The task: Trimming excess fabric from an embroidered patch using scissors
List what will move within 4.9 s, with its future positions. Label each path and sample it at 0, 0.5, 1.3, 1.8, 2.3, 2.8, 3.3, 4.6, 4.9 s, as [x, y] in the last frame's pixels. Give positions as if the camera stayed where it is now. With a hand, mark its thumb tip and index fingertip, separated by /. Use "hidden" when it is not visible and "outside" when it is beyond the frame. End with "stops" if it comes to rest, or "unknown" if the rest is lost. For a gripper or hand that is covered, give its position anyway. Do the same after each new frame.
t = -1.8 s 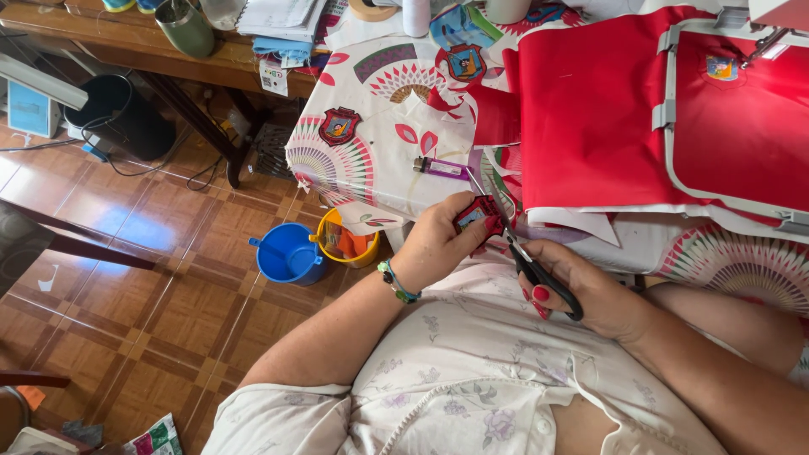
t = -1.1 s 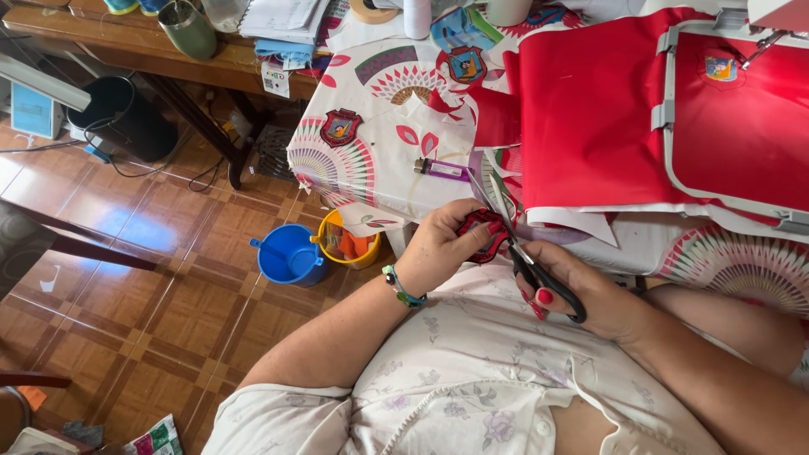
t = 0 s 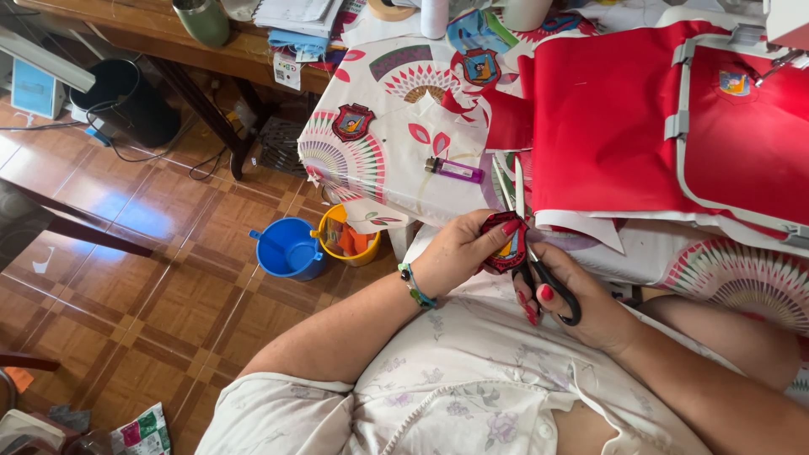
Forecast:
red shield-shaped embroidered patch: [504, 241] [513, 240] [483, 240] [519, 261] [463, 194] [481, 209] [481, 208] [477, 228] [484, 240]
black-handled scissors: [527, 249] [525, 247] [548, 232] [571, 219] [524, 259] stops
left hand: [513, 225]/[513, 237] [518, 226]/[520, 244] [493, 244]/[494, 228] [529, 286]/[532, 262] [464, 203]/[468, 190] [484, 216]/[488, 204] [484, 217]/[490, 207] [490, 226]/[471, 190] [495, 231]/[491, 217]
right hand: [541, 290]/[511, 256] [539, 282]/[515, 246] [533, 275]/[537, 237] [549, 266]/[551, 234] [535, 309]/[525, 265] [530, 308]/[519, 269] [530, 304]/[516, 266] [525, 308]/[518, 266] [535, 308]/[516, 266]

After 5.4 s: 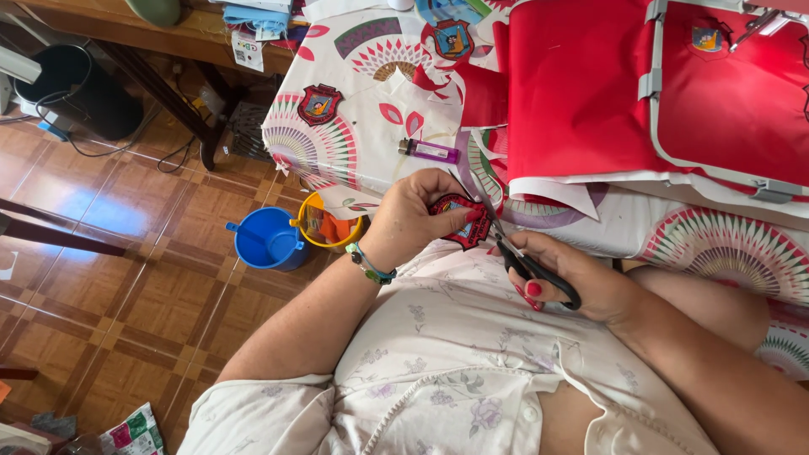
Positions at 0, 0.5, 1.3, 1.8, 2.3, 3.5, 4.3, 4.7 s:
red shield-shaped embroidered patch: [461, 220] [462, 217] [466, 221] [476, 227] [483, 230] [483, 229] [459, 209] [358, 206]
black-handled scissors: [501, 239] [500, 236] [503, 235] [504, 236] [505, 234] [499, 232] [501, 224] [435, 99]
left hand: [475, 216]/[468, 195] [472, 211]/[442, 182] [482, 219]/[459, 187] [482, 208]/[478, 212] [480, 207]/[479, 214] [475, 208]/[479, 218] [442, 192]/[447, 183] [342, 180]/[348, 182]
right hand: [527, 290]/[500, 248] [523, 287]/[498, 253] [518, 281]/[495, 249] [521, 277]/[491, 249] [521, 277]/[491, 238] [504, 270]/[491, 237] [499, 263]/[497, 229] [461, 137]/[460, 105]

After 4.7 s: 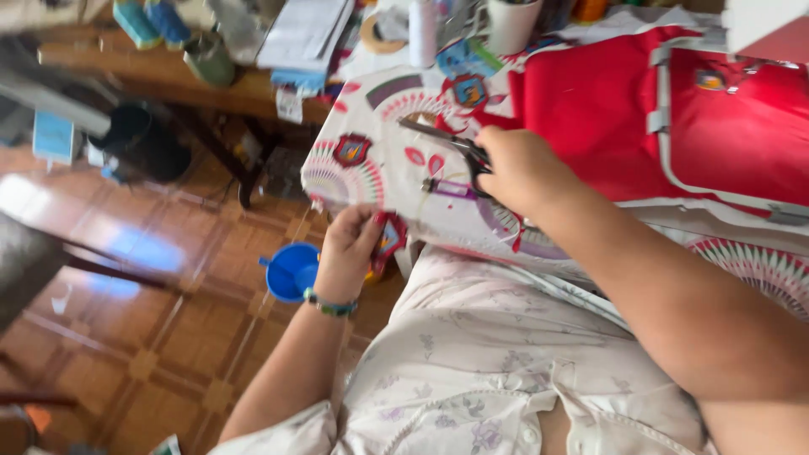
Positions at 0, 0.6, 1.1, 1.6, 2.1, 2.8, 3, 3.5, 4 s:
red shield-shaped embroidered patch: [388, 239] [400, 255] [444, 273] [548, 278] [456, 197] [516, 235] [462, 217] [454, 183] [452, 172]
purple lighter: [451, 190] [446, 187] [443, 178] [529, 147] [541, 151] [543, 161] [530, 173] [532, 178] [527, 186]
small red fabric scraps: hidden hidden hidden [546, 212] [448, 149] [446, 148] [446, 152] [458, 152] hidden
left hand: [374, 216]/[379, 218] [403, 238]/[411, 230] [454, 259]/[453, 265] [561, 272]/[544, 265] [455, 179]/[462, 170] [519, 224]/[529, 203] [457, 203]/[467, 182] [458, 166]/[450, 168] [453, 154]/[448, 160]
right hand: [483, 175]/[480, 147] [456, 178]/[456, 183] [450, 177]/[453, 178] [528, 166]/[526, 149] [540, 165]/[546, 150] [542, 178]/[550, 165] [532, 187]/[537, 165] [533, 187]/[534, 167] [530, 198]/[531, 176]

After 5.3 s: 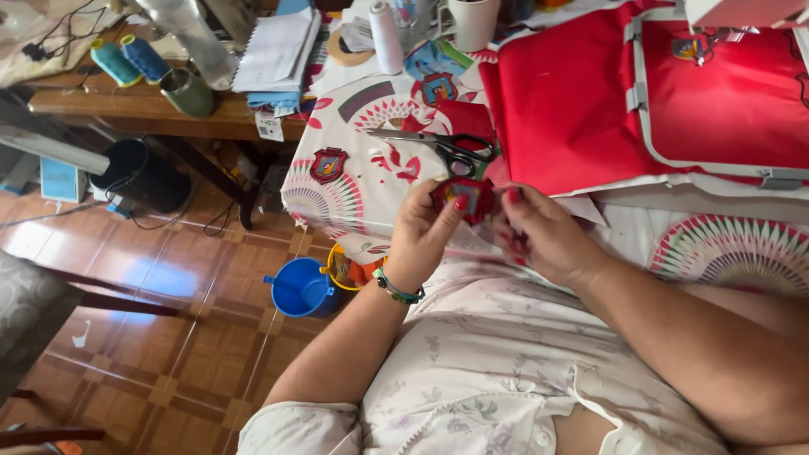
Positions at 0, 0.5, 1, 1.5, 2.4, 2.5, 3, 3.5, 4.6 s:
red shield-shaped embroidered patch: [464, 198] [439, 195] [445, 197] [453, 201] [448, 199] [447, 202] [450, 209] [463, 214] [462, 215]
purple lighter: [511, 227] [498, 226] [503, 231] [499, 231] [491, 225] [491, 226] [495, 234] [499, 244] [505, 232]
left hand: [461, 198]/[457, 199] [439, 190]/[434, 205] [441, 194]/[434, 212] [449, 195]/[441, 214] [442, 201]/[436, 212] [450, 203]/[446, 206] [457, 211]/[459, 210] [462, 216]/[458, 224] [464, 219]/[460, 225]
right hand: [508, 191]/[495, 202] [491, 208]/[489, 239] [492, 197]/[481, 231] [493, 210]/[487, 223] [495, 206]/[488, 221] [496, 205]/[488, 220] [483, 207]/[488, 251] [485, 218]/[500, 257] [498, 201]/[486, 234]

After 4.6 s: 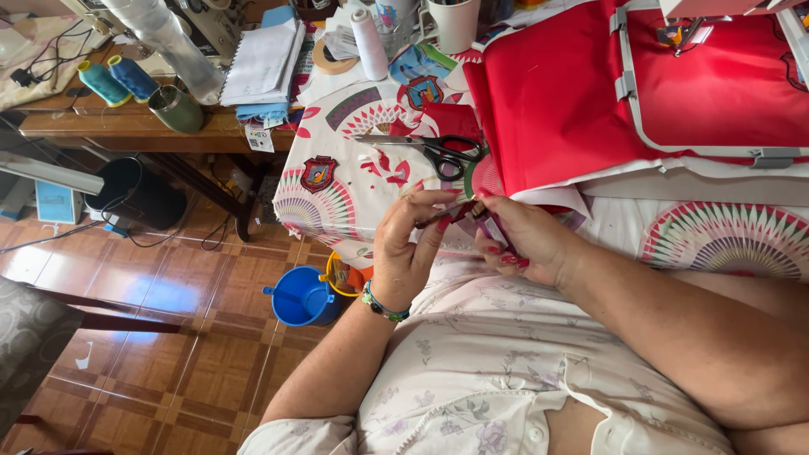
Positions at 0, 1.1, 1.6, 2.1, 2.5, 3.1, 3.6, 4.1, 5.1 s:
red shield-shaped embroidered patch: [445, 214] [459, 229] [466, 230] [464, 231] [466, 230] [439, 219] [436, 216] [444, 221] [447, 224]
purple lighter: [492, 227] [495, 239] [500, 240] [503, 237] [503, 238] [493, 224] [496, 229] [486, 245] [497, 227]
left hand: [447, 217]/[444, 224] [457, 231]/[448, 231] [462, 235]/[454, 231] [463, 233]/[453, 230] [464, 232]/[452, 230] [448, 215]/[445, 221] [442, 213]/[439, 220] [441, 219]/[433, 227] [443, 221]/[435, 229]
right hand: [483, 197]/[473, 231] [479, 217]/[503, 255] [484, 215]/[509, 253] [490, 212]/[514, 248] [488, 211]/[509, 248] [482, 201]/[470, 203] [487, 188]/[470, 234] [480, 227]/[465, 226] [490, 199]/[479, 205]

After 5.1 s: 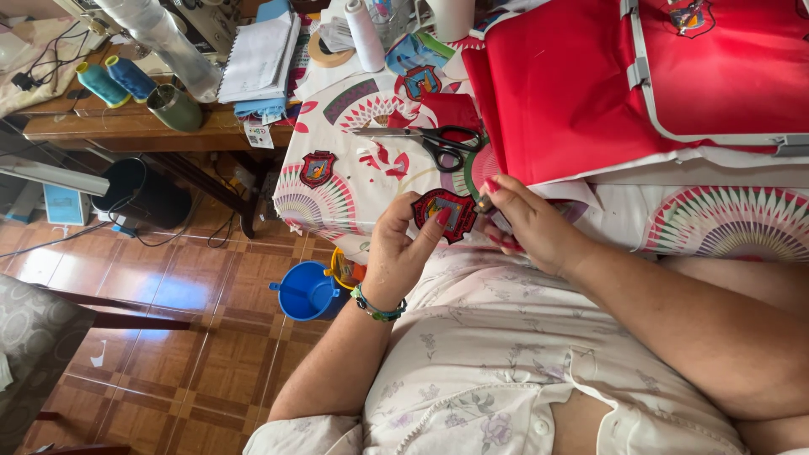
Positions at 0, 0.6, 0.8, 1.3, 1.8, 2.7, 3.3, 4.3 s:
red shield-shaped embroidered patch: [445, 215] [447, 191] [445, 193] [452, 196] stops
purple lighter: [497, 216] [491, 228] [491, 231] [489, 234] [493, 226] [506, 210] [492, 234] [492, 235]
left hand: [440, 212]/[433, 220] [436, 208]/[428, 222] [439, 208]/[432, 222] [442, 210]/[435, 225] [441, 210]/[432, 226] [435, 203]/[425, 203] [439, 210]/[426, 211] [443, 211]/[429, 216]
right hand: [489, 188]/[478, 194] [476, 201]/[468, 214] [476, 205]/[473, 227] [477, 213]/[463, 203] [484, 207]/[479, 213] [494, 175]/[480, 188] [478, 213]/[465, 212] [479, 210]/[472, 218]

